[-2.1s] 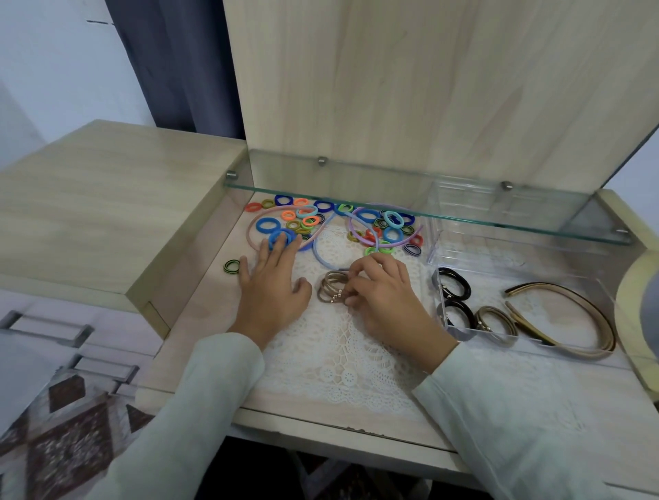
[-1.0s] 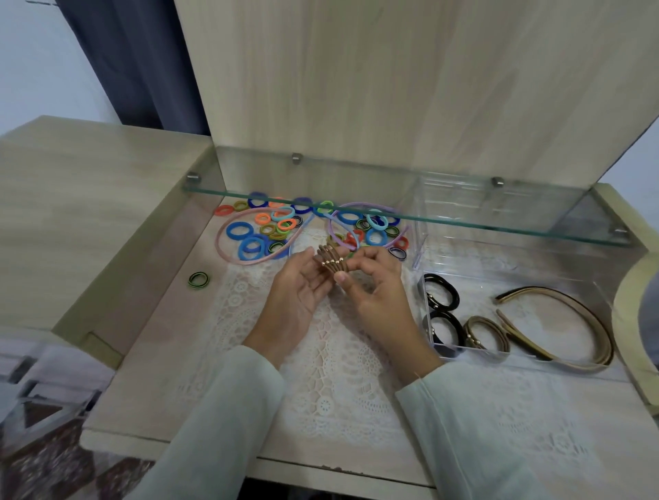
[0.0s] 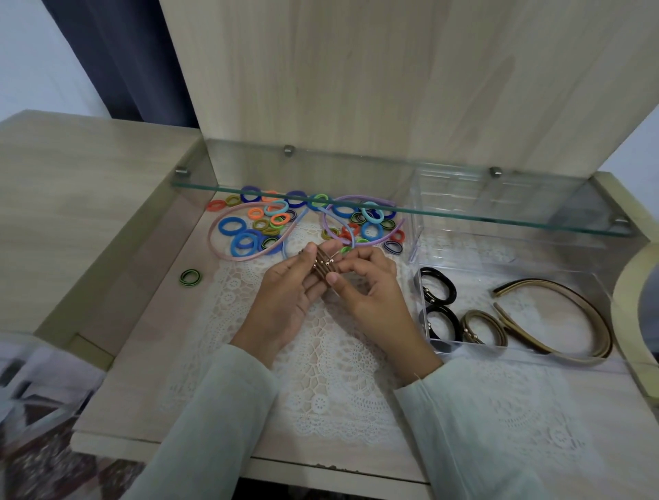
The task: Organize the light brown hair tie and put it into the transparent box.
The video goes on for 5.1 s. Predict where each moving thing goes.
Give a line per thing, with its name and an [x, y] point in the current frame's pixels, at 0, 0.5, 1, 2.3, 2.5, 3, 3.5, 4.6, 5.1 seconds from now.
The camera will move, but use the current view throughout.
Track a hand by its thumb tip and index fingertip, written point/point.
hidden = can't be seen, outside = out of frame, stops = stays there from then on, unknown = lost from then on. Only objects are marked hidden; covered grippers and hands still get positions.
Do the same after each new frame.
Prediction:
bunch of light brown hair ties: [323, 265] [322, 265] [321, 265] [312, 270] [307, 274] [323, 272] [358, 282] [475, 282] [474, 286]
left hand: [312, 245]/[336, 244] [313, 247]/[334, 243] [315, 249]/[334, 243] [276, 238]/[343, 256] [265, 235]/[331, 258] [300, 244]/[303, 268] [357, 268]/[352, 271] [468, 263]/[453, 267] [460, 258]/[460, 253]
right hand: [325, 274]/[327, 267] [325, 277]/[324, 271] [326, 271]/[326, 263] [318, 293]/[316, 282] [325, 302]/[312, 286] [353, 298]/[336, 288] [391, 304]/[381, 296] [491, 311]/[488, 306] [493, 318]/[484, 308]

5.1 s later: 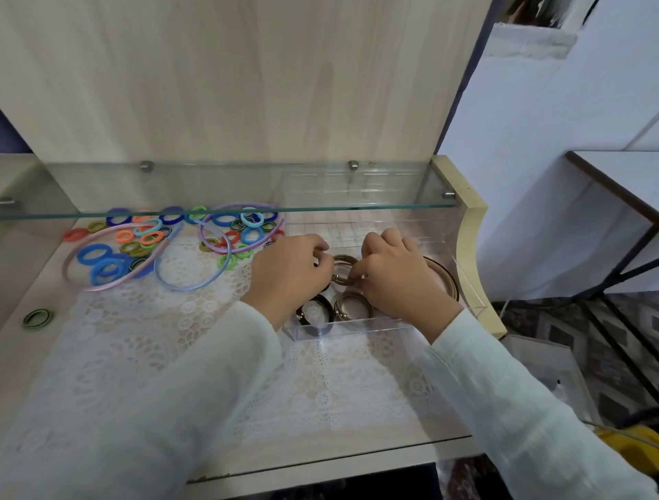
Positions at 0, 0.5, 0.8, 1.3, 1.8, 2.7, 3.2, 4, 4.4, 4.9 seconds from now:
left hand: [324, 247]/[328, 242] [320, 263]/[331, 271] [321, 265]/[333, 266] [325, 260]/[333, 257] [323, 262]/[334, 255] [314, 269]/[331, 257] [307, 285]/[315, 264] [313, 311]/[307, 267] [312, 311]/[310, 270] [337, 302]/[333, 289]
right hand: [367, 296]/[356, 288] [361, 273]/[343, 268] [363, 270]/[344, 264] [360, 275]/[348, 253] [364, 278]/[347, 244] [364, 275]/[347, 244] [361, 273]/[354, 247] [327, 282]/[340, 268] [338, 269]/[343, 268] [369, 278]/[352, 286]

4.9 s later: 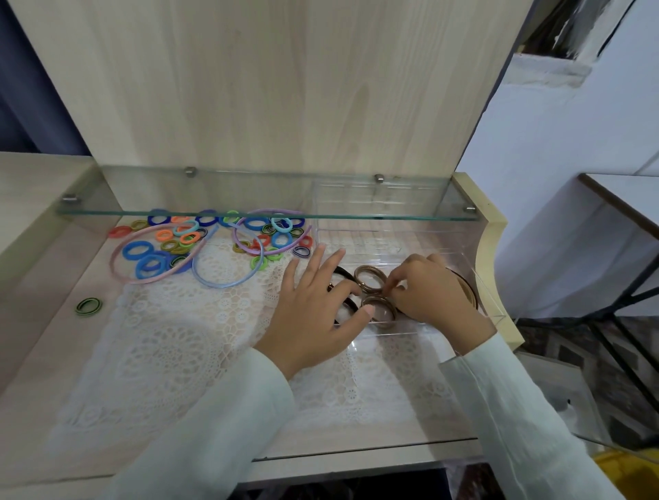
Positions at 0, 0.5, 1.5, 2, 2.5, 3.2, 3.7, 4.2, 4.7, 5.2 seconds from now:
left hand: [368, 303]/[360, 293] [378, 298]/[358, 300] [352, 272]/[343, 272] [361, 270]/[349, 270] [326, 281]/[331, 282] [324, 280]/[326, 278] [327, 288]/[326, 277] [337, 307]/[319, 264] [339, 314]/[318, 265] [344, 321]/[319, 266]
right hand: [394, 283]/[377, 291] [401, 289]/[381, 295] [398, 275]/[382, 267] [397, 276]/[383, 268] [407, 276]/[390, 262] [411, 273]/[392, 260] [426, 273]/[411, 260] [455, 287]/[445, 280] [359, 280]/[358, 271] [338, 283]/[334, 280]

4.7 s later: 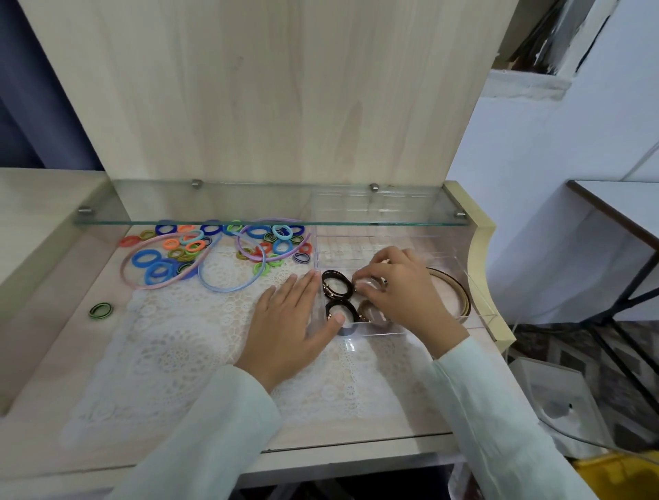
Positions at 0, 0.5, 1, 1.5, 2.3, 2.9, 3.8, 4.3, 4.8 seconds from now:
black hair tie: [337, 282] [334, 282] [337, 275] [337, 278] [336, 277] [359, 266] [366, 265] [345, 272] [336, 277]
left hand: [337, 314]/[318, 269] [342, 320]/[318, 270] [341, 319]/[318, 270] [342, 319]/[319, 269] [316, 288]/[315, 270] [330, 273]/[332, 273] [329, 274]/[334, 283] [315, 272]/[322, 270] [320, 282]/[324, 277]
right hand: [357, 283]/[355, 275] [336, 286]/[333, 283] [342, 271]/[342, 269] [340, 275]/[339, 270] [349, 268]/[341, 266] [374, 260]/[369, 256] [383, 261]/[377, 256] [360, 268]/[355, 266] [350, 270]/[343, 259]

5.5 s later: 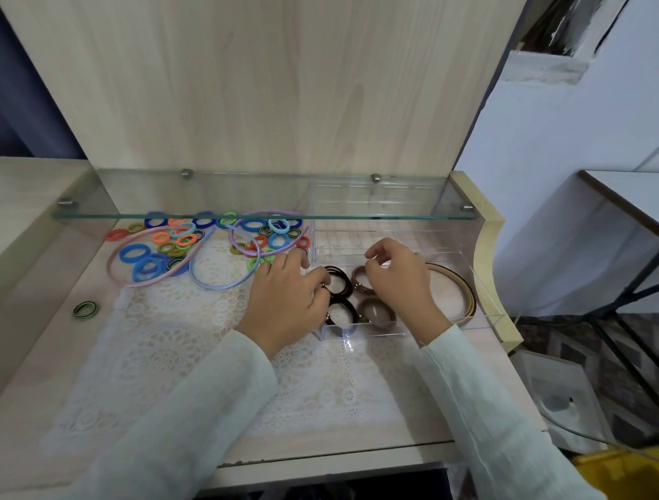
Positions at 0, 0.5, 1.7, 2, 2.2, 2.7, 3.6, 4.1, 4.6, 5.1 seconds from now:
bunch of light brown hair ties: [364, 279] [364, 279] [370, 282] [371, 274] [371, 267] [372, 257] [364, 216] [358, 205] stops
black hair tie: [337, 280] [337, 280] [335, 282] [336, 273] [334, 266] [335, 257] [331, 216] [329, 204] stops
transparent drawer with hair accessories: [398, 296] [398, 296] [399, 296] [402, 289] [402, 283] [402, 274] [391, 235] [386, 223] stops
left hand: [318, 285]/[321, 283] [325, 278]/[330, 271] [346, 325]/[318, 273] [342, 316]/[317, 264] [342, 310]/[317, 257] [343, 296]/[316, 247] [329, 253]/[313, 251] [323, 245]/[307, 232] [332, 254]/[308, 217] [340, 272]/[307, 218]
right hand: [373, 260]/[366, 255] [422, 267]/[412, 261] [437, 329]/[478, 281] [438, 323]/[487, 270] [439, 313]/[489, 262] [438, 303]/[488, 254] [418, 257]/[461, 235] [412, 240]/[459, 233] [396, 259]/[440, 243] [374, 277]/[390, 253]

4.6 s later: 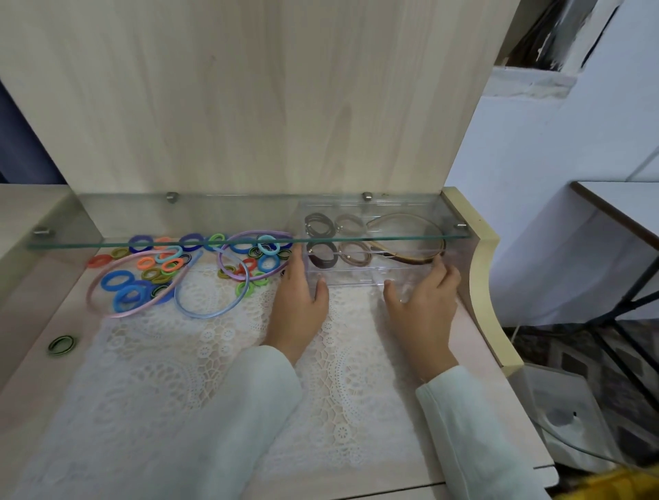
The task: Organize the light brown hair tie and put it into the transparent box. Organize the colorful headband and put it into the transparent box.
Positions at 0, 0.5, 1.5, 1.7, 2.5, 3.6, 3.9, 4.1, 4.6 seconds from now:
empty transparent drawer: [373, 273] [374, 271] [377, 290] [377, 292] [385, 316] [385, 330] stops
left hand: [323, 276]/[298, 238] [332, 295]/[297, 240] [321, 277]/[295, 242] [321, 292]/[295, 250] [323, 324]/[307, 283] [331, 329]/[322, 288] [331, 328]/[326, 287] [327, 326]/[323, 284] [217, 314]/[214, 290]
right hand: [390, 280]/[434, 262] [367, 298]/[384, 274] [414, 291]/[410, 284] [415, 291]/[447, 279] [432, 323]/[473, 301] [437, 330]/[483, 311] [442, 327]/[475, 306] [442, 327]/[475, 306] [374, 307]/[397, 282]

